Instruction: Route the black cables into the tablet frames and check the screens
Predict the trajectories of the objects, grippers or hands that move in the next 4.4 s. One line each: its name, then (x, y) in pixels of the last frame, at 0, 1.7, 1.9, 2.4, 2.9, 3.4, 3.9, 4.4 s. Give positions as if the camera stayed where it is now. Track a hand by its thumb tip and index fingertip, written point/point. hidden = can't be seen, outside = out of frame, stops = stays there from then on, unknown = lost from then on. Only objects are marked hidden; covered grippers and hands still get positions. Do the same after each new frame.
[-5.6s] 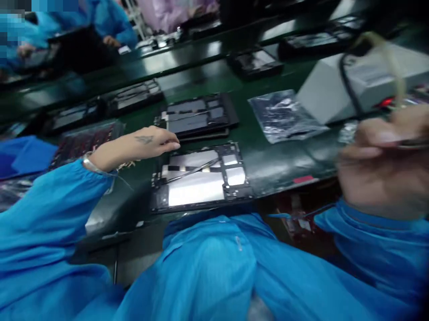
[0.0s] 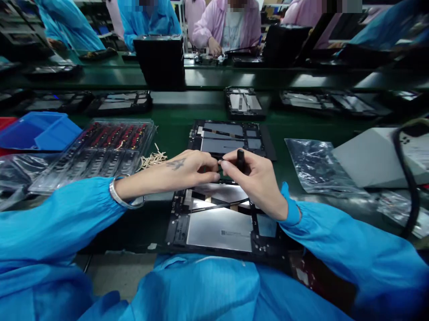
black tweezers: (241, 161) (236, 177) (245, 173) (236, 176) (255, 187) stops
short black flex cable: (220, 164) (208, 198) (214, 185) (214, 171) (222, 183) (232, 187) stops
left hand: (218, 178)/(209, 177) (142, 247)/(145, 234) (208, 201)/(190, 198) (217, 168)/(211, 177) (198, 179)/(203, 175) (209, 188)/(217, 185) (211, 195)/(222, 191) (211, 192)/(216, 190)
right hand: (222, 162)/(221, 166) (217, 185)/(217, 191) (220, 176)/(220, 184) (215, 177)/(216, 181) (245, 186)/(244, 191) (249, 188)/(249, 193) stops

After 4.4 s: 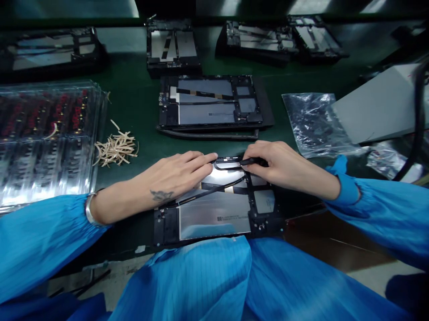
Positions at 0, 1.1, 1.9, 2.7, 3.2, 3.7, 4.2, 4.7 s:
open black tablet with silver back panel: (214, 200) (214, 200) (214, 200) (226, 184) (304, 130) (251, 164) hidden (223, 201)
black tweezers: (251, 162) (249, 162) (295, 240) (278, 211) (401, 192) (330, 173) (269, 207) (228, 230)
short black flex cable: (227, 166) (227, 166) (228, 165) (229, 129) hidden hidden hidden hidden
left hand: (199, 176)/(206, 172) (202, 177)/(218, 167) (221, 159)/(229, 156) (226, 137)/(226, 126) (233, 149)/(192, 165) (207, 125)/(189, 151) (213, 136)/(205, 121) (152, 179)/(155, 165)
right hand: (244, 164)/(246, 169) (244, 163)/(247, 167) (296, 254)/(226, 233) (256, 224)/(241, 235) (338, 157)/(346, 133) (300, 154)/(285, 139) unknown

